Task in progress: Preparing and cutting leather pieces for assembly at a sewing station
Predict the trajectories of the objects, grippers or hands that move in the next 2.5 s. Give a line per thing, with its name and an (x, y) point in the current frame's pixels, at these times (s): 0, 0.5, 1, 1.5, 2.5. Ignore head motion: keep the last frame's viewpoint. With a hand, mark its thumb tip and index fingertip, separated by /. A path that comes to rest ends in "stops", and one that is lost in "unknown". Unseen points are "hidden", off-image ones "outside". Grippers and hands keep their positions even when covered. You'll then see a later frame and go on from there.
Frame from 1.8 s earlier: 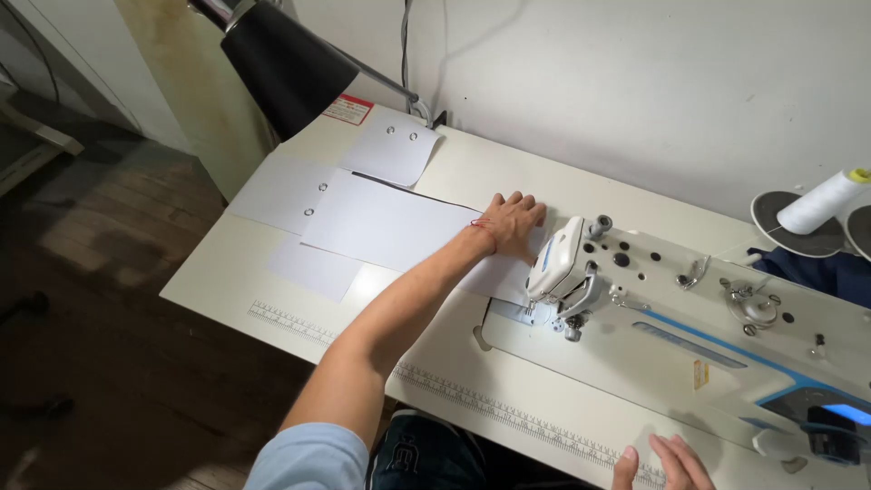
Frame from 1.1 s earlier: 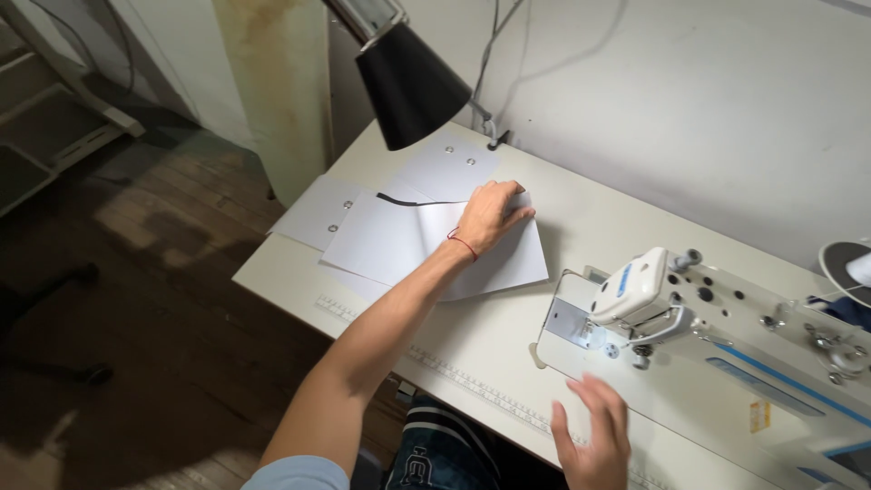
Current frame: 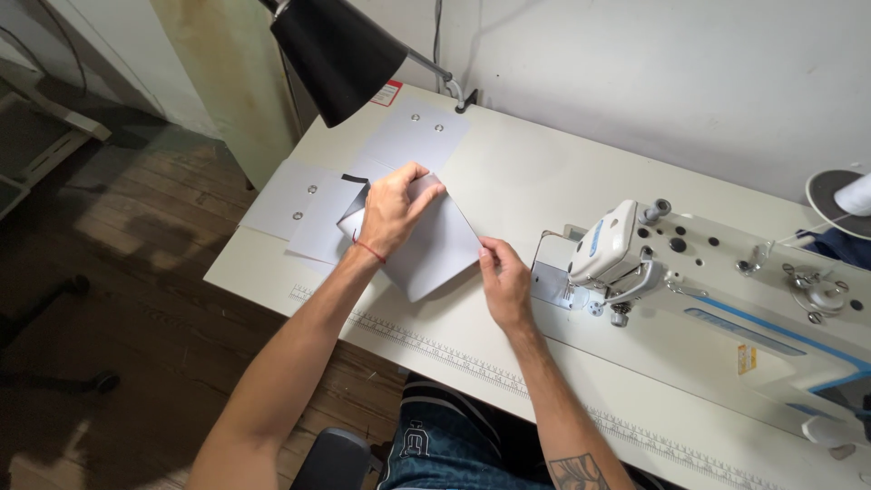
white and black leather strip with eyelets: (408, 245) (406, 255) (403, 257) (403, 250) (386, 266)
left hand: (442, 189)/(431, 183) (429, 208)/(422, 208) (433, 215)/(425, 215) (424, 206)/(418, 205) (354, 221)/(368, 225)
right hand: (484, 252)/(478, 242) (487, 268)/(476, 264) (487, 276)/(474, 271) (479, 281)/(482, 242) (437, 287)/(439, 284)

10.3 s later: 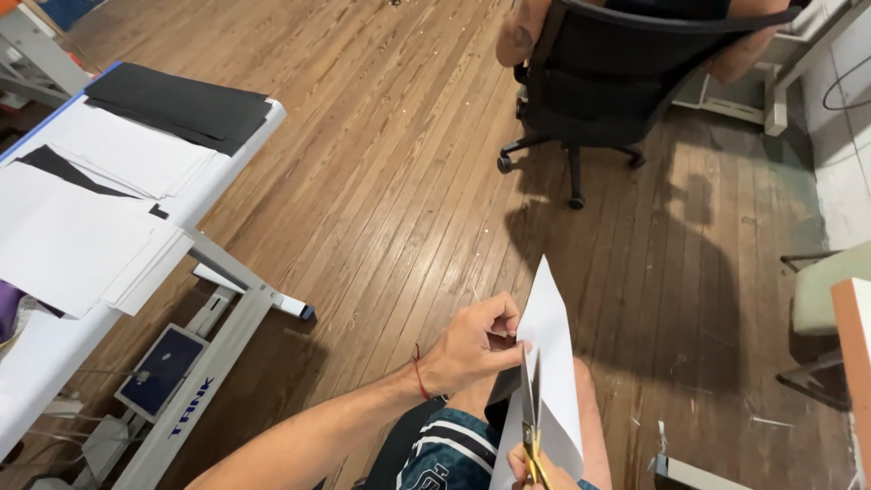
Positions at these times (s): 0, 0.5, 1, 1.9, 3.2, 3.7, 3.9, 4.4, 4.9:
white and black leather strip with eyelets: (548, 374) (539, 387) (545, 389) (546, 398) outside outside outside outside outside
gold-handled scissors: (587, 424) (534, 435) (542, 427) (660, 418) outside hidden hidden hidden outside
left hand: (527, 346)/(506, 336) (533, 357)/(516, 325) (531, 369)/(523, 340) (533, 370)/(513, 340) (511, 316)/(560, 266) (739, 478)/(751, 467) outside (670, 466)/(649, 463) outside

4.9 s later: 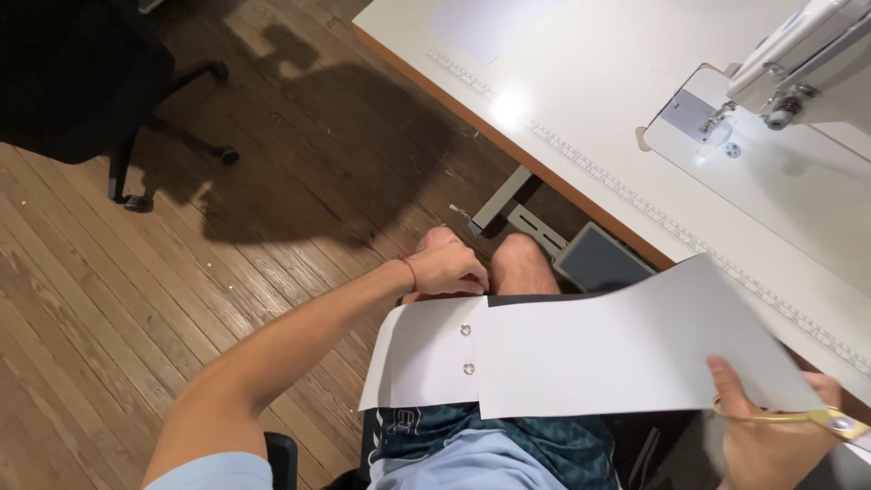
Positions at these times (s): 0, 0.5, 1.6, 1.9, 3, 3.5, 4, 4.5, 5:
white and black leather strip with eyelets: (585, 354) (516, 336) (494, 332) (494, 332) (546, 287) (613, 222) (618, 159) (605, 146) (607, 134)
gold-handled scissors: (823, 422) (492, 339) (567, 312) (722, 245) (823, 229) stops
left hand: (479, 287)/(484, 289) (463, 270)/(457, 276) (293, 241)/(308, 226) (401, 245)/(404, 229) (414, 258)/(420, 251) (442, 7)/outside outside (658, 240)/(701, 183) (674, 195)/(714, 159)
right hand: (709, 360)/(779, 383) (512, 358)/(493, 385) (560, 350)/(557, 329) (710, 277)/(720, 263) (683, 316)/(742, 285) unknown

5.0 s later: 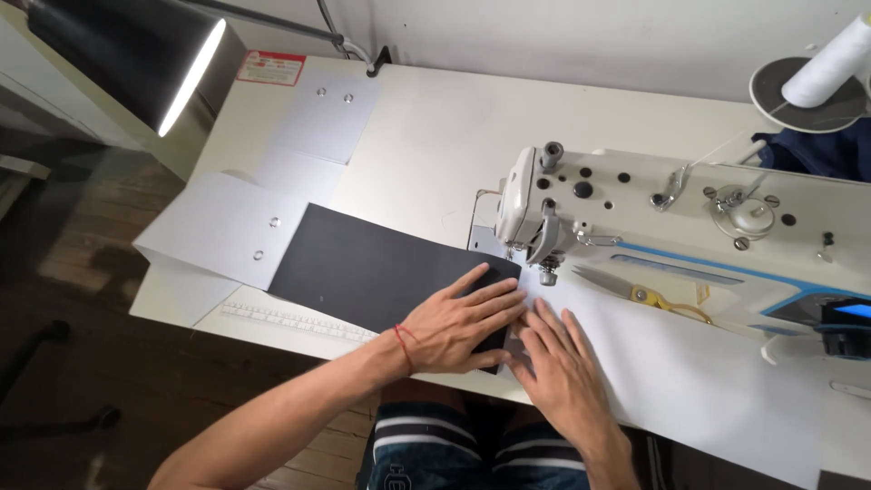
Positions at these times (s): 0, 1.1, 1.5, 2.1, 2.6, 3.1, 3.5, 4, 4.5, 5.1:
left hand: (509, 360)/(526, 302) (506, 361)/(510, 311) (501, 353)/(515, 289) (497, 346)/(515, 275) (493, 342)/(511, 280) stops
right hand: (502, 361)/(516, 326) (492, 361)/(515, 308) (507, 343)/(522, 290) (504, 321)/(515, 273) (502, 317)/(515, 274) (501, 314)/(514, 272) (500, 313)/(514, 270) (502, 313)/(514, 270) (562, 264)/(561, 256) (713, 355)/(746, 344)

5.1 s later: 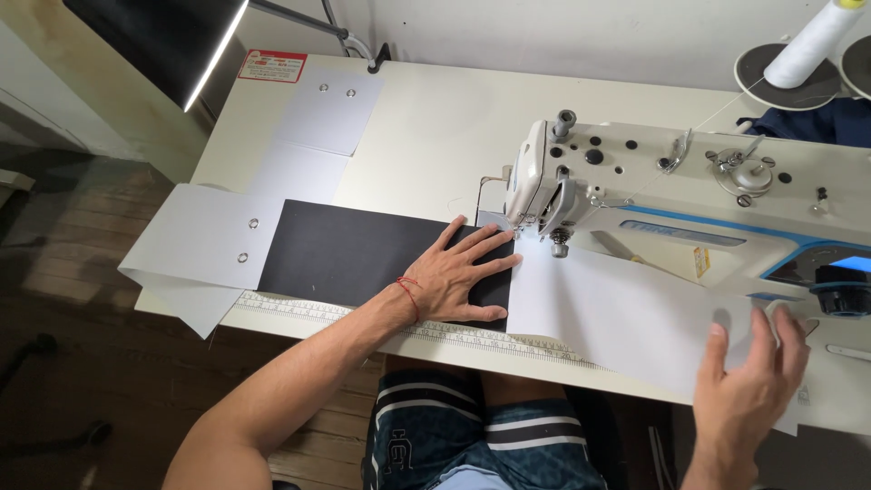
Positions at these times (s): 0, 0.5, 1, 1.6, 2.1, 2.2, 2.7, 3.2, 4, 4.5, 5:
white and black leather strip with eyelets: (442, 267) (439, 265) (441, 264) (440, 265) (446, 266) (448, 265) (446, 260) (448, 254) (448, 249) (450, 242) (451, 238)
left hand: (504, 316)/(521, 258) (503, 315)/(520, 256) (502, 313)/(520, 255) (503, 315)/(520, 257) (506, 313)/(513, 249) (506, 312)/(512, 249) (505, 306)/(511, 243) (507, 300)/(512, 238) (509, 293)/(508, 232) (508, 284)/(510, 223) (508, 279)/(507, 226)
right hand: (718, 323)/(748, 310) (721, 323)/(762, 306) (716, 328)/(741, 313) (504, 290)/(524, 253) (514, 299)/(545, 250) (518, 300)/(548, 249) (522, 295)/(551, 248) (522, 288)/(525, 252) (518, 296)/(508, 264) (520, 289)/(509, 257) (521, 286)/(512, 264)

